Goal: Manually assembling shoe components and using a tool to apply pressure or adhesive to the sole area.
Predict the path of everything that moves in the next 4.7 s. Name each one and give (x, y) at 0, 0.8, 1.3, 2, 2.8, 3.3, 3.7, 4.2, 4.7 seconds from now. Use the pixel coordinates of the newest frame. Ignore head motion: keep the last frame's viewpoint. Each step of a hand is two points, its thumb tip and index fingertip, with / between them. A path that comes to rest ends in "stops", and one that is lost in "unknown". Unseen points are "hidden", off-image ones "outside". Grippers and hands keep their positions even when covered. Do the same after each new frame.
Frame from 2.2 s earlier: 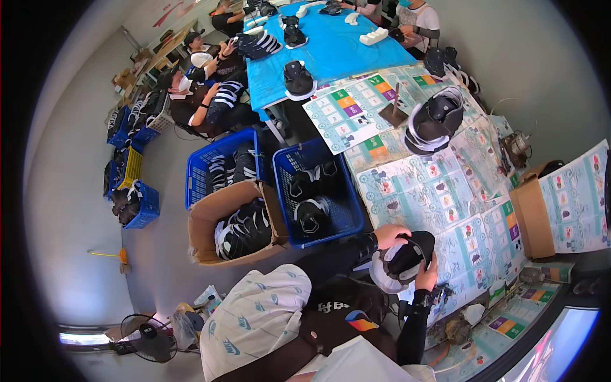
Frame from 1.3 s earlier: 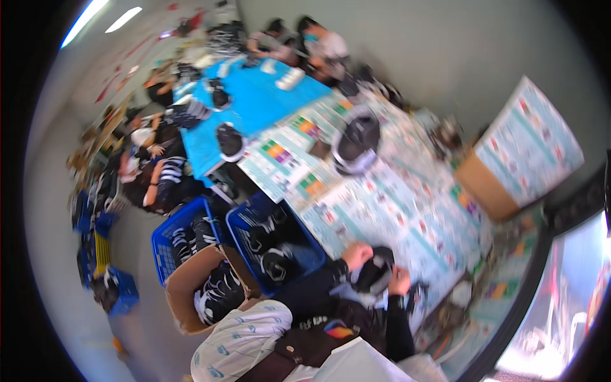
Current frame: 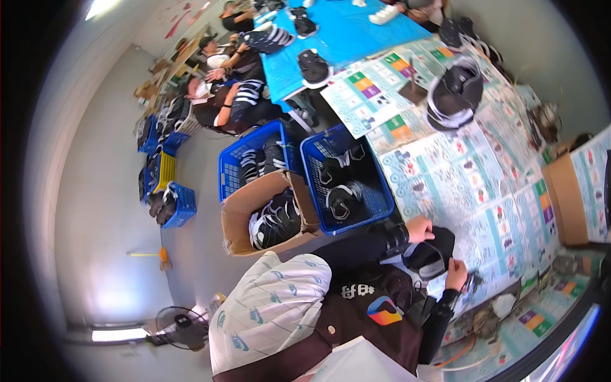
black shoe upper with grey-white lining: (429, 253) (438, 245) (450, 233) (478, 219) (462, 227) (440, 225) (446, 223) (454, 214) (459, 223)
left hand: (432, 235)/(427, 230) (449, 208)/(448, 210) (459, 197)/(463, 185) (283, 272)/(239, 269) (424, 216)/(425, 220) (421, 216)/(421, 215) (438, 226)/(436, 206) (442, 213)/(439, 208) (459, 218)/(458, 208)
right hand: (450, 257)/(452, 260) (469, 246)/(470, 240) (491, 234)/(497, 223) (469, 243)/(471, 241) (441, 252)/(444, 240) (432, 250)/(426, 248) (429, 243)/(424, 242) (433, 258)/(442, 258) (458, 281)/(467, 277)

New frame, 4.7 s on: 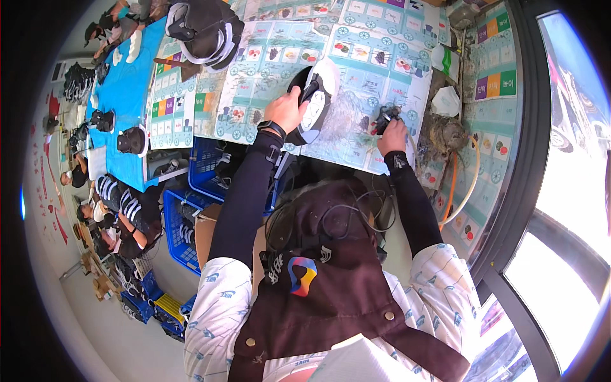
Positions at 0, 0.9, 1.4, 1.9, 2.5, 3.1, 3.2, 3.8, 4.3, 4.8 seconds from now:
glue spray gun with hoses: (387, 120) (336, 128) (348, 122) (341, 135) (354, 131) (333, 131) (329, 139) (334, 142) (332, 139) (341, 121)
left hand: (305, 100)/(296, 93) (312, 93)/(304, 89) (311, 72)/(295, 81) (327, 67)/(315, 57) (306, 71)/(308, 63) (314, 85)/(315, 79) (319, 83)/(316, 80) (321, 86)/(315, 85) (320, 85)/(316, 84) (290, 103)/(292, 90)
right hand: (386, 133)/(389, 122) (342, 131)/(339, 127) (353, 130)/(352, 124) (348, 142)/(345, 138) (359, 148)/(355, 135) (342, 139)/(340, 134) (339, 143)/(336, 139) (346, 143)/(343, 139) (339, 148)/(339, 142) (349, 130)/(346, 124)

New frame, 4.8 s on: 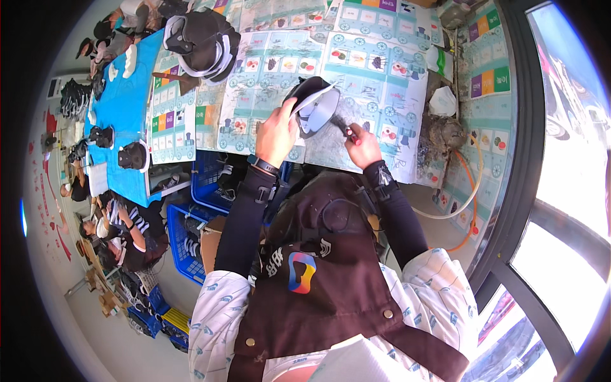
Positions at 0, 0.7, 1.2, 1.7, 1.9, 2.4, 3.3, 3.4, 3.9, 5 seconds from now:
black shoe upper with grey-white lining: (313, 105) (316, 103) (316, 105) (314, 107) (311, 109) (306, 119) (305, 121) (307, 119) (306, 119) (310, 126)
glue spray gun with hoses: (345, 128) (342, 133) (351, 131) (340, 139) (353, 133) (343, 132) (330, 148) (343, 137) (342, 139) (376, 168)
left hand: (294, 113)/(295, 100) (309, 117)/(310, 101) (307, 128)/(306, 110) (305, 131)/(304, 111) (291, 128)/(290, 110) (282, 149)/(279, 139) (282, 152)/(278, 142) (282, 151)/(279, 141) (282, 153)/(277, 142) (289, 116)/(290, 100)
right hand: (352, 136)/(349, 130) (347, 141)/(347, 136) (352, 140)/(353, 134) (345, 147)/(345, 142) (354, 146)/(348, 136) (345, 141)/(346, 136) (334, 153)/(332, 148) (345, 143)/(345, 142) (344, 146)/(346, 144) (372, 183)/(371, 169)

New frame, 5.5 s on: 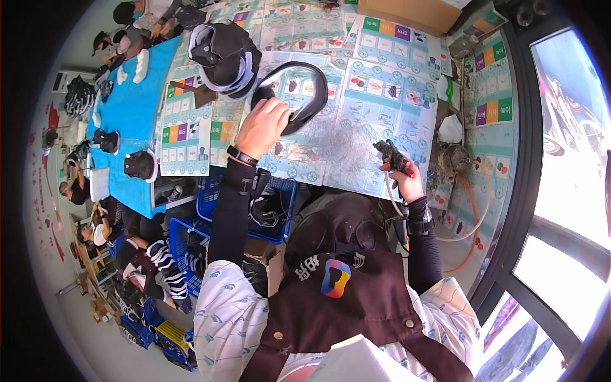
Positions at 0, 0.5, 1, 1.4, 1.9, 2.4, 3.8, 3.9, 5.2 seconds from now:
black shoe upper with grey-white lining: (291, 96) (315, 154) (331, 151) (333, 147) (329, 145) (319, 139) (310, 129) (309, 130) (308, 143)
glue spray gun with hoses: (392, 158) (411, 171) (402, 171) (384, 166) (388, 157) (405, 164) (366, 160) (366, 160) (404, 156)
left hand: (288, 111)/(286, 108) (283, 147)/(282, 137) (347, 127)/(340, 124) (357, 130)/(351, 127) (358, 131)/(353, 127) (320, 115)/(319, 112) (328, 156)/(324, 147) (327, 157)/(323, 149) (289, 145)/(282, 137)
right hand: (393, 172)/(388, 158) (407, 183)/(402, 169) (400, 184)/(397, 174) (384, 171)/(379, 166) (390, 165)/(386, 160) (404, 176)/(400, 165) (368, 164)/(365, 159) (367, 165)/(364, 160) (381, 159)/(393, 147)

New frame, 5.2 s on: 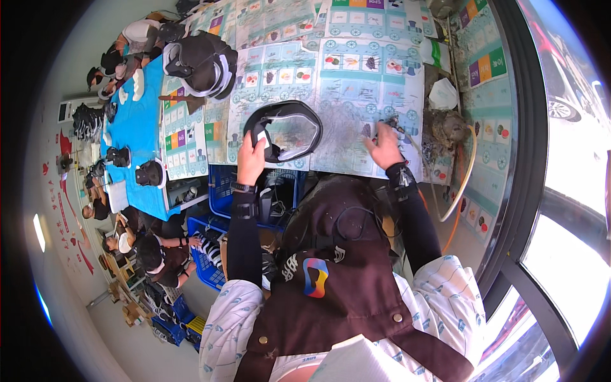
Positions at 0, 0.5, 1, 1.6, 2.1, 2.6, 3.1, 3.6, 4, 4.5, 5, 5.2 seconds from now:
black shoe upper with grey-white lining: (284, 131) (285, 144) (286, 152) (297, 135) (304, 125) (312, 123) (310, 120) (309, 117) (307, 114) (318, 115) stops
glue spray gun with hoses: (387, 131) (388, 138) (388, 138) (386, 133) (373, 134) (373, 141) (384, 143) (375, 152) (376, 158) (372, 153) (380, 145) (381, 149)
left hand: (265, 136)/(259, 129) (257, 153)/(259, 140) (259, 149)/(261, 138) (265, 129)/(267, 129) (274, 115)/(276, 118) (280, 112)/(281, 114) (274, 111)/(276, 111) (271, 109)/(275, 104) (272, 102)/(272, 93) (289, 100)/(289, 90) (286, 103)/(287, 91) (284, 106)/(281, 93)
right hand: (366, 138)/(379, 123) (339, 117)/(326, 125) (337, 103)/(335, 109) (387, 145)/(393, 128) (375, 149)/(372, 140) (374, 156)/(372, 146) (387, 156)/(386, 147) (387, 159)/(382, 149) (389, 164)/(382, 155) (386, 158)/(377, 148) (390, 156)/(385, 146) (391, 157)/(386, 147)

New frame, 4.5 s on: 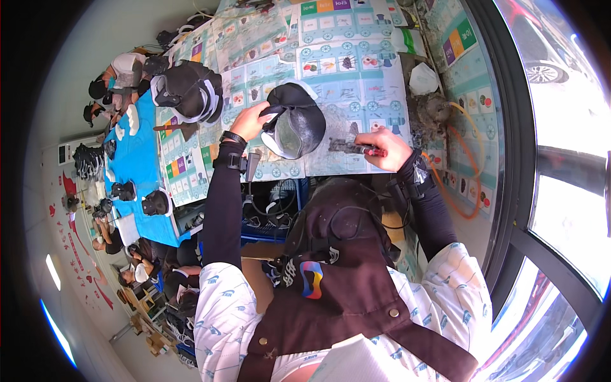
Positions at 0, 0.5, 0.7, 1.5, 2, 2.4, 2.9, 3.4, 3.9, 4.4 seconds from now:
black shoe upper with grey-white lining: (293, 120) (291, 122) (291, 123) (260, 136) (213, 213) (176, 230) (158, 250) (139, 238) stops
glue spray gun with hoses: (355, 148) (363, 139) (365, 142) (363, 127) (379, 127) (365, 133) (358, 128) (334, 136) (337, 144) (325, 142)
black shoe upper with grey-white lining: (185, 90) (185, 90) (185, 90) (185, 90) (185, 90) (185, 90) (185, 90) (185, 90) (184, 86) (147, 96)
left hand: (271, 113)/(270, 104) (269, 116)/(268, 105) (267, 119)/(263, 108) (239, 139)/(243, 137) (239, 190)/(239, 186) (216, 199)/(217, 201) (177, 235)/(179, 234) (169, 197)/(171, 196) (165, 83)/(169, 90) (122, 109)/(129, 108)
right hand: (371, 150)/(361, 142) (376, 148)/(369, 139) (377, 149)/(370, 140) (369, 137)/(366, 125) (379, 128)/(377, 119) (361, 135)/(361, 128) (356, 142)/(354, 136) (329, 143)/(327, 136) (351, 179)/(351, 169) (331, 157)/(328, 148)

